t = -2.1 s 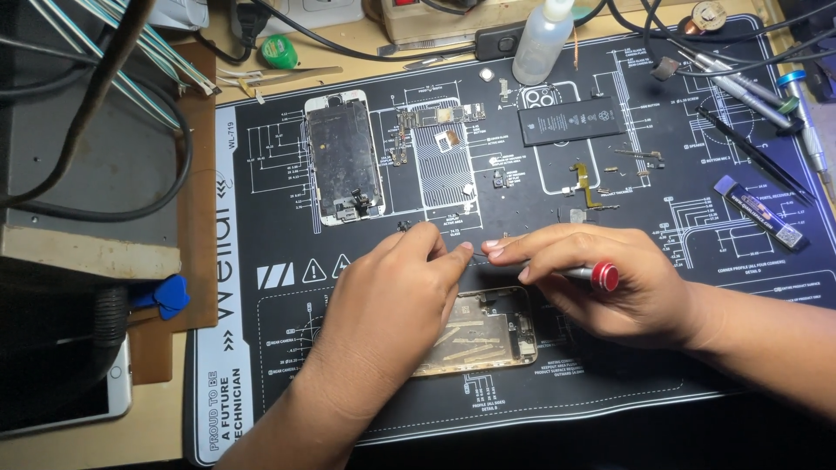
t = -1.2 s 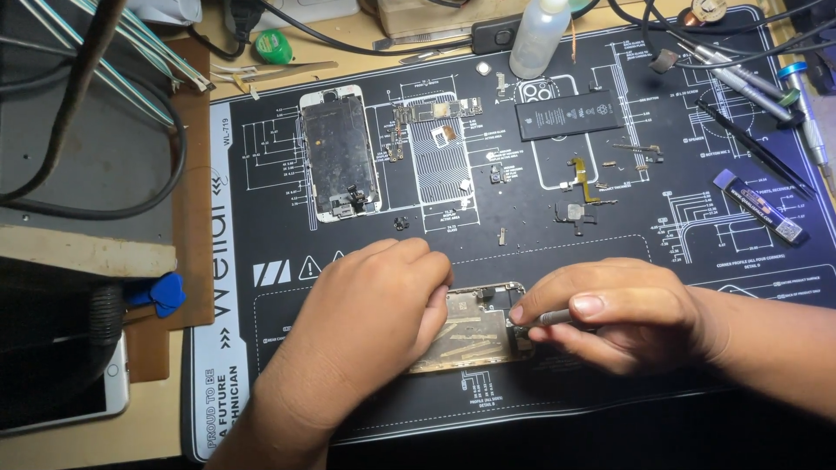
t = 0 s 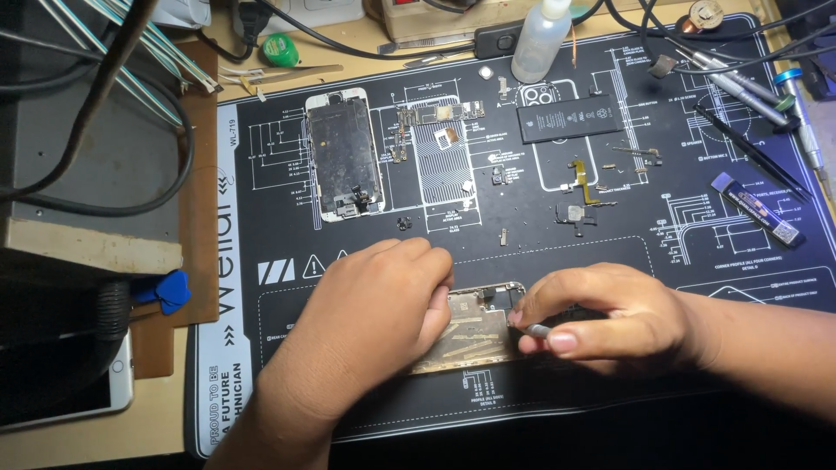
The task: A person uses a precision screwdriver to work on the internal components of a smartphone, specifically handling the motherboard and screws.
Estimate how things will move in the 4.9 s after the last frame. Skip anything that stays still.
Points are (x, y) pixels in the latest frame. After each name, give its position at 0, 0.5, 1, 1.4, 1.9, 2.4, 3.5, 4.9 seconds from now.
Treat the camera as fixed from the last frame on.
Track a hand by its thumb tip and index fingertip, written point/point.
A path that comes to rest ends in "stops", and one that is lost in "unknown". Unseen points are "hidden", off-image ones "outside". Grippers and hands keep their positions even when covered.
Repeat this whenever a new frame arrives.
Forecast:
silver precision screwdriver with red cap: (538, 333) (534, 330) (543, 316) (581, 280) (548, 264) (543, 261) (615, 229) (631, 222)
left hand: (442, 289)/(429, 292) (442, 289)/(429, 292) (442, 289)/(429, 292) (429, 276)/(431, 272) (433, 251)/(447, 239) (427, 258)/(455, 225) (510, 333)/(505, 331) (430, 249)/(440, 247)
right hand: (552, 343)/(525, 320) (548, 366)/(553, 344) (545, 336)/(563, 307) (554, 301)/(587, 205) (525, 274)/(514, 264) (520, 272)/(512, 261) (582, 249)/(668, 159) (598, 241)/(687, 146)

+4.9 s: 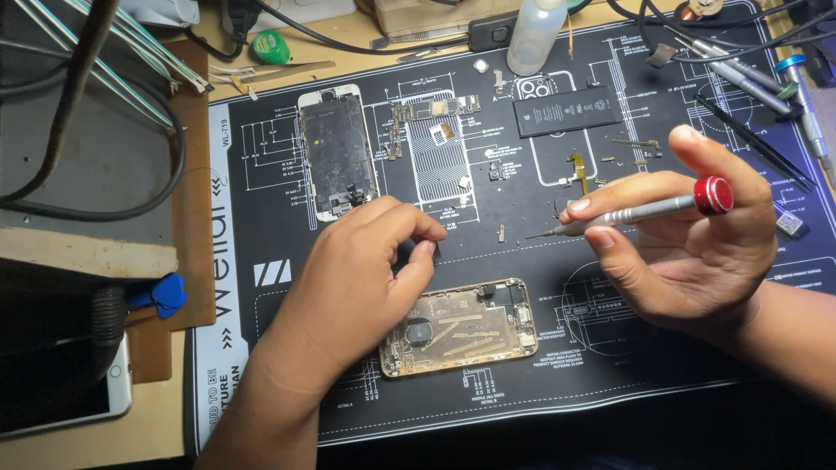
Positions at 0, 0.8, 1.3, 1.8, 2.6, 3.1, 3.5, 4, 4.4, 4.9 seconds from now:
silver precision screwdriver with red cap: (630, 215) (593, 310) (570, 338) (567, 339) (567, 338) (568, 335) (568, 339) (564, 354) (558, 355) (567, 362)
left hand: (426, 247)/(436, 244) (512, 342)/(505, 344) (505, 365)/(511, 356) (506, 365)/(507, 356) (504, 367)/(510, 352) (504, 365)/(508, 352) (504, 366)/(512, 350) (503, 365)/(514, 348) (498, 373)/(514, 349) (499, 374)/(519, 349)
right hand: (597, 235)/(687, 136) (572, 325)/(633, 289) (566, 348)/(588, 339) (570, 351)/(584, 344) (571, 347)/(585, 342) (565, 346)/(590, 337) (584, 341)/(542, 327) (588, 379)/(538, 343) (579, 382)/(533, 346) (584, 400)/(532, 344)

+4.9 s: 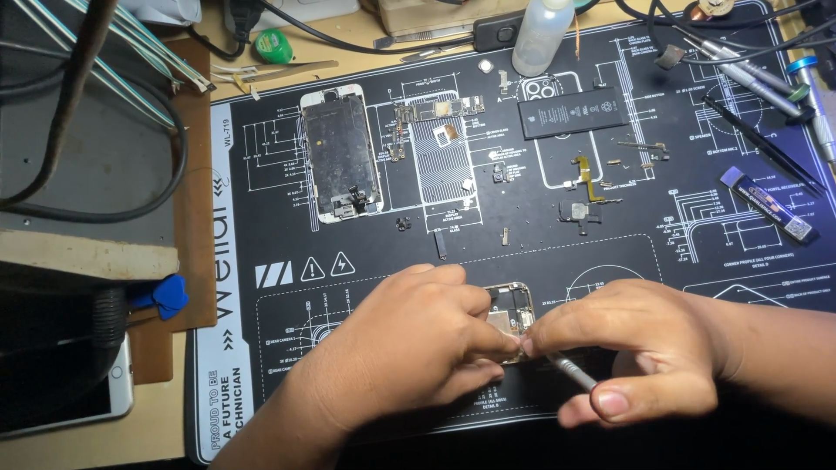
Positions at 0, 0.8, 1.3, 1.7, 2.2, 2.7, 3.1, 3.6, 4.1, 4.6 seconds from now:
silver precision screwdriver with red cap: (570, 369) (555, 334) (584, 323) (599, 225) (571, 220) (572, 221) (618, 214) (569, 296) (557, 274) (553, 272)
left hand: (500, 380)/(520, 354) (500, 378)/(515, 356) (519, 353)/(518, 340) (494, 301)/(503, 281) (467, 256)/(483, 213) (472, 256)/(484, 212) (492, 273)/(504, 257) (516, 345)/(504, 333) (518, 347)/(501, 336) (520, 344)/(518, 335)
right hand: (587, 409)/(534, 351) (579, 361)/(578, 321) (578, 342)/(620, 300) (560, 236)/(560, 217) (548, 228)/(538, 217) (547, 229)/(541, 217) (596, 235)/(739, 106) (557, 325)/(590, 268) (549, 316)/(566, 234) (555, 309)/(558, 227)

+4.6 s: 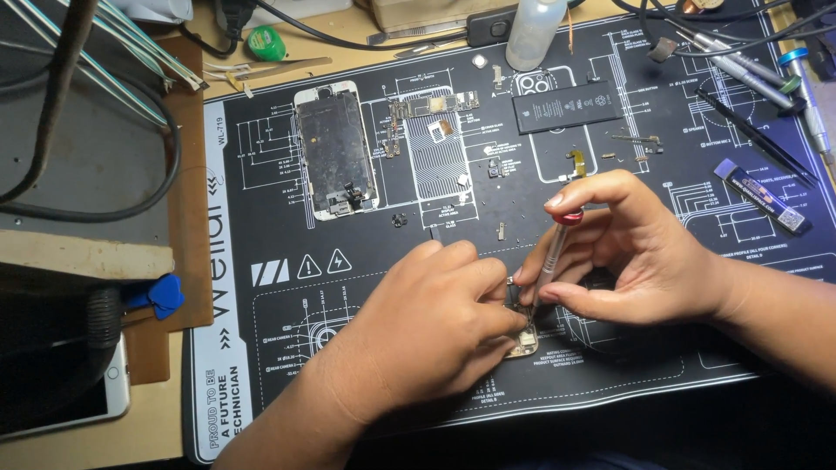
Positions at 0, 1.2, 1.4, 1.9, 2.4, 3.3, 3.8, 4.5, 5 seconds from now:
silver precision screwdriver with red cap: (550, 264) (588, 221) (591, 220) (603, 211) (614, 203) (612, 234) (573, 345) (555, 340) (541, 354)
left hand: (518, 336)/(516, 327) (515, 328)/(510, 337) (523, 329)/(508, 335) (532, 309)/(518, 307) (478, 211)/(474, 209) (484, 214)/(478, 210) (494, 354)/(494, 276) (491, 368)/(489, 284) (491, 363)/(483, 258)
right hand: (552, 301)/(555, 219) (575, 264)/(622, 161) (576, 263)/(625, 162) (588, 247)/(654, 146) (589, 239)/(670, 145) (588, 261)/(675, 188) (592, 357)/(537, 338) (572, 351)/(533, 334) (552, 385)/(521, 352)

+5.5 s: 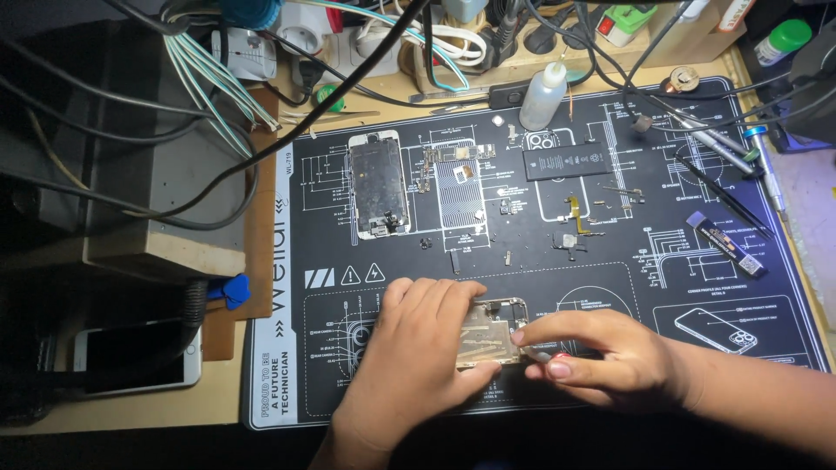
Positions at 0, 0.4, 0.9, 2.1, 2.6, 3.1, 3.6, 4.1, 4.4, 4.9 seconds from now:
silver precision screwdriver with red cap: (541, 356) (549, 356) (548, 345) (534, 328) (541, 330) (541, 335) (550, 319) (552, 274) (545, 262) (547, 255)
left hand: (499, 365)/(479, 300) (496, 368)/(477, 292) (493, 362)/(489, 300) (471, 350)/(484, 293) (469, 349)/(478, 290) (471, 353)/(469, 295) (471, 356)/(476, 298) (448, 301)/(458, 274) (455, 265)/(466, 252) (474, 268)/(483, 259)
right hand: (550, 369)/(548, 363) (554, 373)/(564, 370) (544, 360)/(560, 353) (535, 345)/(547, 327) (540, 343)/(551, 334) (533, 359)/(559, 341) (551, 331)/(571, 306) (521, 276)/(523, 267) (518, 262)/(524, 259) (517, 255)/(526, 251)

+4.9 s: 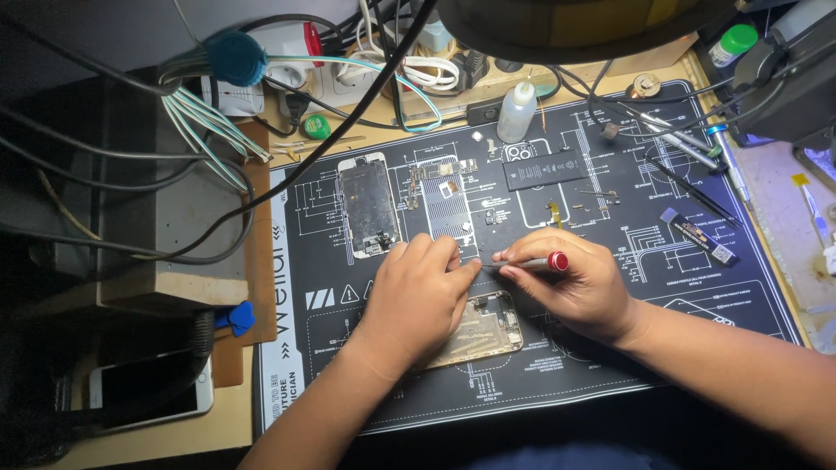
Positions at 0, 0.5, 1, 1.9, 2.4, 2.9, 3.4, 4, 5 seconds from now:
silver precision screwdriver with red cap: (528, 264) (583, 256) (545, 342) (527, 362) (533, 358) (537, 359) (533, 353) (531, 331) (538, 286)
left hand: (463, 278)/(472, 269) (455, 282)/(467, 264) (489, 353)/(490, 343) (490, 361)/(496, 347) (492, 357)/(492, 348) (491, 356)/(484, 350) (485, 360)/(484, 352) (485, 361)/(483, 353) (469, 293)/(474, 282)
right hand: (501, 266)/(508, 262) (551, 268)/(601, 198) (539, 351)/(558, 343) (531, 389)/(512, 353) (551, 380)/(541, 374) (543, 376)/(520, 348) (537, 365)/(523, 343) (532, 345)/(543, 321) (510, 292)/(507, 288)

